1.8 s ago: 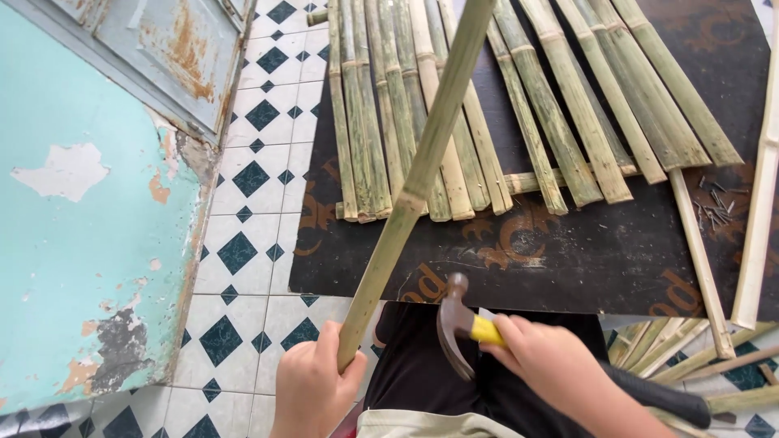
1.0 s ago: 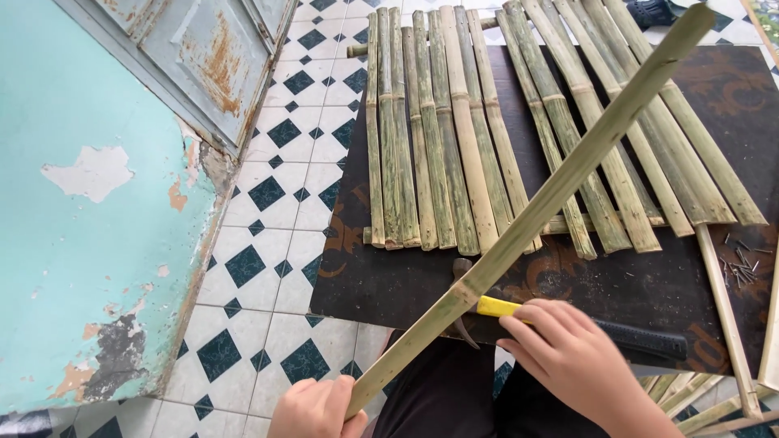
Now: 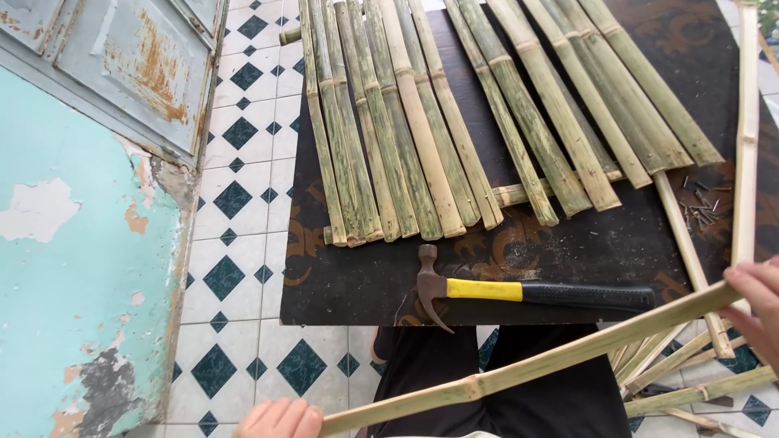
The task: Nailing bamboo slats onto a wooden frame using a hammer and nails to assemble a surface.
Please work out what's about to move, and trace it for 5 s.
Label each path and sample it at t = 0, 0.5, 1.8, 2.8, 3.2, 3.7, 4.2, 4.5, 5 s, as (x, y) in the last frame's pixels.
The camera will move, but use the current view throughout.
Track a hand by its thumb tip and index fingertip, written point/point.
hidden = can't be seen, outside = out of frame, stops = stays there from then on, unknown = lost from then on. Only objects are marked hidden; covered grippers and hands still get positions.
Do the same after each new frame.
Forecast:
narrow green bamboo slat: (536, 365) (362, 295) (463, 96) (466, 90) (464, 87) (480, 93) (476, 92) (478, 102) (463, 97)
left hand: (360, 436)/(316, 427) (229, 252)/(205, 251) (302, 155)/(307, 174) stops
right hand: (716, 302)/(728, 267) (569, 418)/(580, 395) (494, 197)/(514, 189) (507, 210)/(513, 199) (510, 219)/(511, 201) (519, 217)/(518, 201) (510, 222)/(517, 201) (527, 217)/(523, 199) (513, 225)/(510, 200)

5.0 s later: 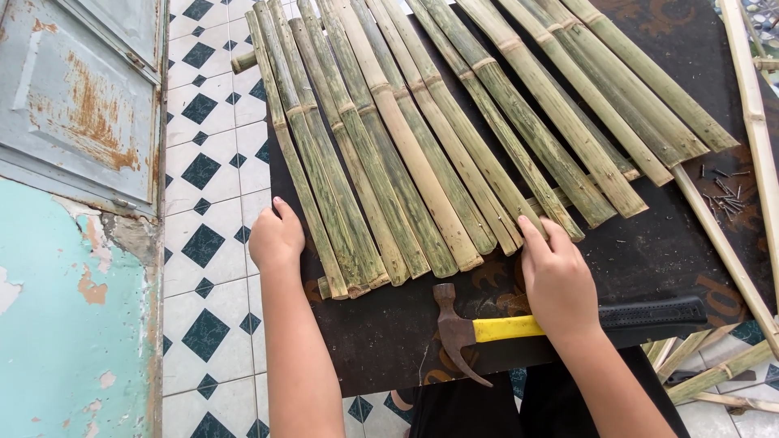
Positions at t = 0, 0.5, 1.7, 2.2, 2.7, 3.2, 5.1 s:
narrow green bamboo slat: (453, 112) (452, 109) (451, 107) (453, 107) (452, 111) (473, 121) (476, 403)
left hand: (279, 200)/(283, 219) (279, 199)/(282, 220) (279, 200)/(283, 219) (279, 199)/(281, 220) (279, 199)/(281, 219) (277, 198)/(279, 216) (262, 356)/(272, 330)
right hand: (531, 248)/(524, 221) (530, 247)/(524, 218) (530, 249)/(527, 215) (530, 248)/(525, 213) (531, 252)/(526, 220) (534, 259)/(547, 230) unknown

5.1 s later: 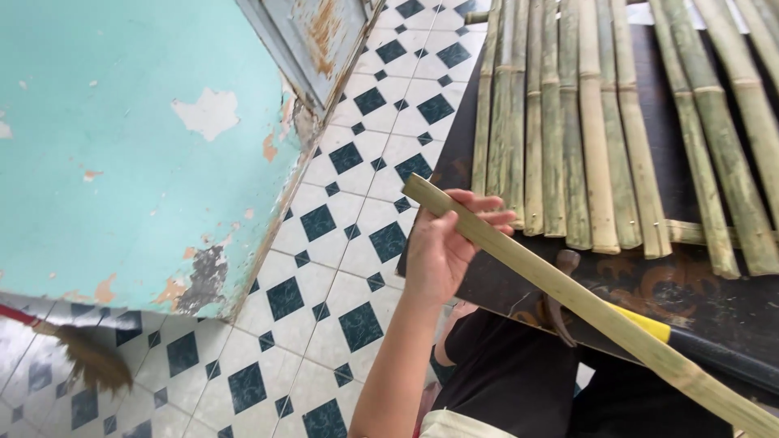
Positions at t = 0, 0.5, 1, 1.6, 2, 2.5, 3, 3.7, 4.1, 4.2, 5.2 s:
claw hammer with yellow and black handle: (672, 338) (672, 338) (672, 338) (664, 370) outside outside outside outside outside outside outside
narrow green bamboo slat: (602, 316) (595, 328) (620, 313) (671, 295) (689, 304) (711, 326) (710, 315) (674, 340) (694, 346) (697, 347) (689, 340)
left hand: (450, 212)/(467, 198) (450, 258)/(467, 261) (434, 279)/(447, 278) (416, 284)/(428, 279) (423, 280)/(437, 276) (456, 277)/(472, 276) (471, 259)/(491, 256) (451, 262)/(470, 261) (462, 267)/(480, 266) (463, 268)/(482, 268) (457, 296)/(460, 265)

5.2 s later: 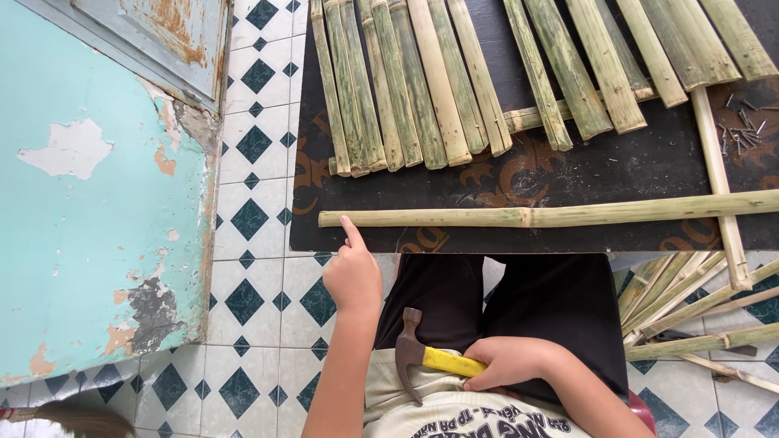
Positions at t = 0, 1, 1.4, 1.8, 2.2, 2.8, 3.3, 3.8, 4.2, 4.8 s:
narrow green bamboo slat: (555, 217) (553, 215) (563, 224) (542, 199) (328, 158) (245, 169) (295, 171) (346, 263) (380, 229) (439, 211)
left hand: (351, 249)/(344, 219) (418, 226)/(425, 198) (425, 236)/(435, 220) (383, 243)/(386, 226) (335, 250)/(358, 254) (320, 262)/(353, 278) (331, 265)/(352, 273) (395, 252)/(409, 239) (448, 208)/(470, 218) (509, 207)/(517, 207)
right hand: (464, 388)/(485, 382) (465, 389)/(483, 386) (467, 387)/(483, 384) (467, 387)/(485, 384) (467, 388)/(484, 385) (469, 387)/(481, 387) (466, 391)/(482, 390) (467, 396)/(484, 390) (466, 395)/(486, 391) (471, 395)/(446, 380)

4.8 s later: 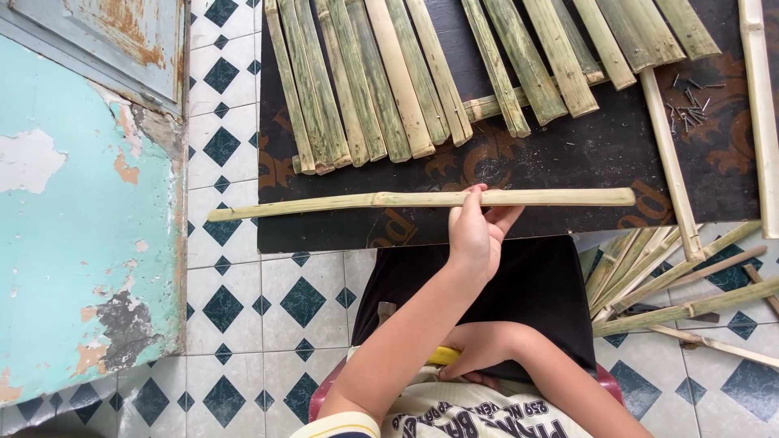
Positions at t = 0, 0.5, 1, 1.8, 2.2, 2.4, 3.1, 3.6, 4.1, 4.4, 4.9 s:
claw hammer with yellow and black handle: (477, 363) (476, 362) (478, 361) (481, 357) (487, 359) (489, 357) (491, 336) (491, 358) outside outside outside
small metal nail: hidden hidden hidden hidden hidden (607, 177) (607, 180) (609, 183) (606, 186) (602, 189) (598, 191)
left hand: (474, 190)/(481, 190) (507, 204)/(510, 233) (470, 173)/(484, 132) (478, 163)/(495, 157) (591, 180)/(599, 172) (600, 177)/(608, 178) (600, 175)/(604, 184) (603, 180)/(606, 187) (599, 183)/(602, 192) (596, 184)/(599, 193) (593, 185)/(592, 193)
right hand: (447, 378)/(423, 366) (443, 381)/(462, 375) (445, 377)/(465, 373) (450, 372)/(469, 370) (458, 370)/(478, 369) (464, 368)/(491, 373) (468, 341)/(480, 344) (464, 363)/(477, 366) outside outside/(696, 437) outside/(747, 411)

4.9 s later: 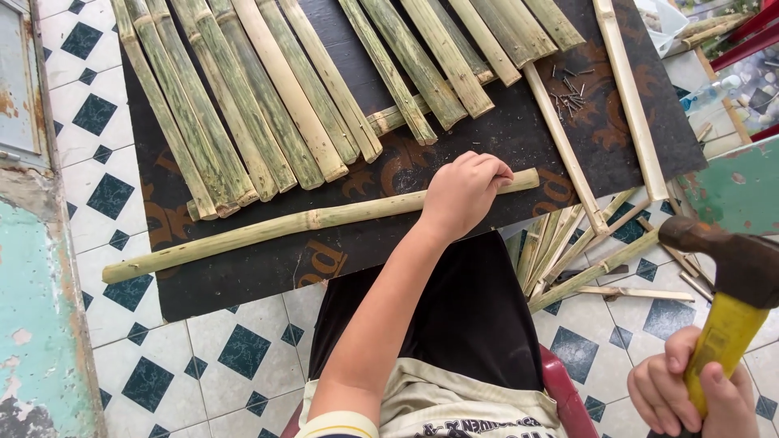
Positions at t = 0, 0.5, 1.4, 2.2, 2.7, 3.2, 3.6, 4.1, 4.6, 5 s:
claw hammer with yellow and black handle: (700, 408) (671, 409) (570, 285) (559, 269) (556, 270) (577, 281) (606, 297) (633, 352) (644, 374) (615, 351)
right hand: (702, 356)/(668, 364) (665, 357)/(644, 367) (550, 251)/(547, 278) (537, 235)/(516, 244) (535, 235)/(518, 252) (554, 231)/(531, 237) (588, 233)/(568, 261) (612, 270)/(570, 265) (624, 285)/(579, 275) (593, 273)/(559, 274)

